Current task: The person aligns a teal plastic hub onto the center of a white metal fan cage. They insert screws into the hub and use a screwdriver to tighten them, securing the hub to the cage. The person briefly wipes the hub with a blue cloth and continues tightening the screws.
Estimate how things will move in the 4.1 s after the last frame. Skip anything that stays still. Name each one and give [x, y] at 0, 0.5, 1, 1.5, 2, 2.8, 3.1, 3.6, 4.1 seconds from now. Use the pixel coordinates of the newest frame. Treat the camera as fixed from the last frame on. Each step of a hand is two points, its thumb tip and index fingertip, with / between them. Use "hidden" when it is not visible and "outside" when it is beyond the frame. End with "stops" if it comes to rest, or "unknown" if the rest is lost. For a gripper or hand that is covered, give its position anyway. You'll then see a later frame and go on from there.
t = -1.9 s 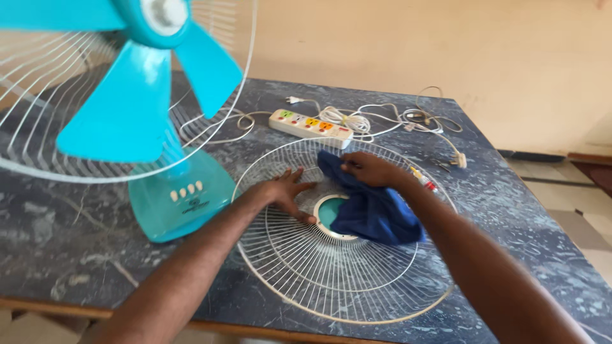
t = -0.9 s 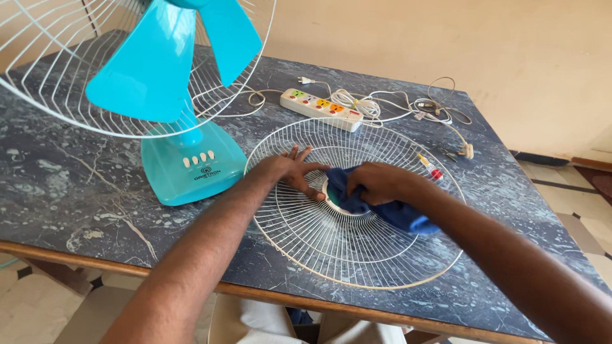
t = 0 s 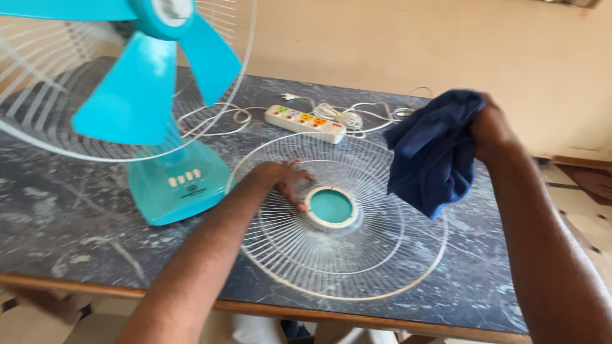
blue cloth: [432, 153] [483, 207] [496, 207] stops
red and yellow screwdriver: [421, 176] [421, 176] [408, 165] [347, 168] [360, 148] [363, 154] stops
left hand: [299, 216]/[312, 178] [290, 214]/[311, 179] [293, 213]/[316, 179] [300, 215]/[307, 181] [345, 186]/[347, 183] stops
right hand: [462, 96]/[447, 103] [472, 163]/[468, 167] [411, 172]/[405, 167] [357, 176]/[348, 167] [352, 155]/[354, 143] [349, 161]/[351, 148] [347, 161]/[350, 149] [345, 161]/[348, 148] [350, 159]/[344, 151]

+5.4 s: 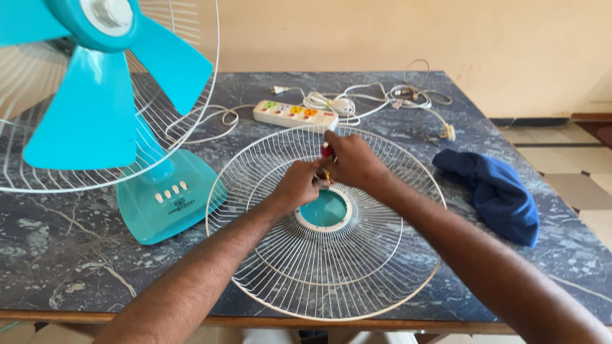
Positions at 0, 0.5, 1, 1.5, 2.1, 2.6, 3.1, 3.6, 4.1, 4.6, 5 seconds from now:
red and yellow screwdriver: [326, 164] [339, 180] [348, 192] [349, 192] [347, 198] [349, 192] [356, 197] [327, 167] [312, 171] [309, 171] [306, 172]
white wire fan cage with teal hub: [323, 212] [325, 212] [326, 214] [326, 212] [325, 213] [337, 208] stops
left hand: [331, 183]/[330, 176] [344, 207]/[343, 201] [346, 218]/[347, 209] [344, 219]/[346, 213] [344, 224]/[345, 217] [346, 221]/[345, 213] [344, 224]/[346, 216] [322, 194]/[326, 189] [312, 196]/[312, 191] stops
right hand: [321, 161]/[329, 148] [332, 172]/[330, 162] [342, 187]/[344, 176] [342, 190]/[348, 179] [357, 188]/[341, 186] [346, 184]/[348, 174] [336, 205]/[353, 186] [322, 168]/[324, 151] [306, 171]/[308, 158] [302, 172]/[304, 158] [296, 183]/[304, 161]

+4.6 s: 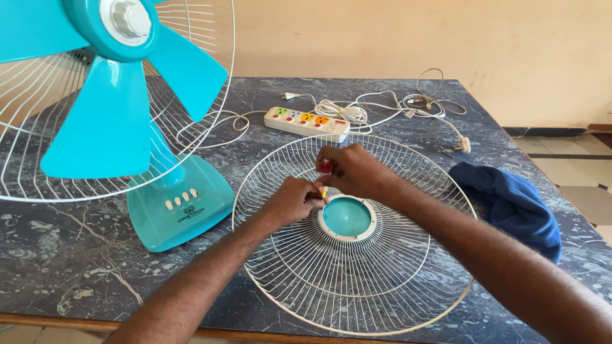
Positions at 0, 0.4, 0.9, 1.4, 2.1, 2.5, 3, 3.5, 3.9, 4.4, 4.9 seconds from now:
red and yellow screwdriver: [324, 182] [321, 182] [319, 189] [320, 195] [348, 171] [364, 181] [364, 197] [365, 198] [363, 196] [362, 191] [356, 187]
left hand: [325, 206]/[325, 201] [325, 206]/[324, 200] [325, 205]/[324, 200] [324, 204]/[324, 200] [345, 195]/[342, 189] [337, 193]/[334, 191] [321, 192]/[331, 188] [309, 201]/[333, 190] [313, 203]/[333, 195] [315, 202]/[328, 196] [324, 197]/[321, 192]
right hand: [317, 182]/[320, 168] [311, 193]/[319, 171] [325, 191]/[326, 184] [324, 195]/[327, 177] [344, 173]/[344, 158] [372, 182]/[370, 171] [376, 201]/[369, 192] [375, 208]/[369, 193] [374, 205]/[367, 193] [371, 190]/[368, 189] [365, 181]/[362, 184]

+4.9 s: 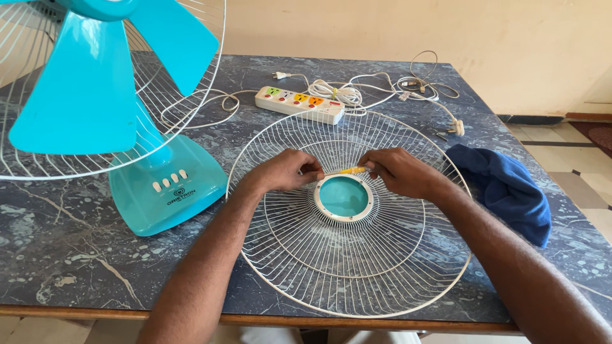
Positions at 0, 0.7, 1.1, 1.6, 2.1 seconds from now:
right hand: [367, 164]/[362, 167] [368, 162]/[364, 164] [367, 166]/[361, 167] [364, 184]/[362, 174] [360, 189]/[362, 173]

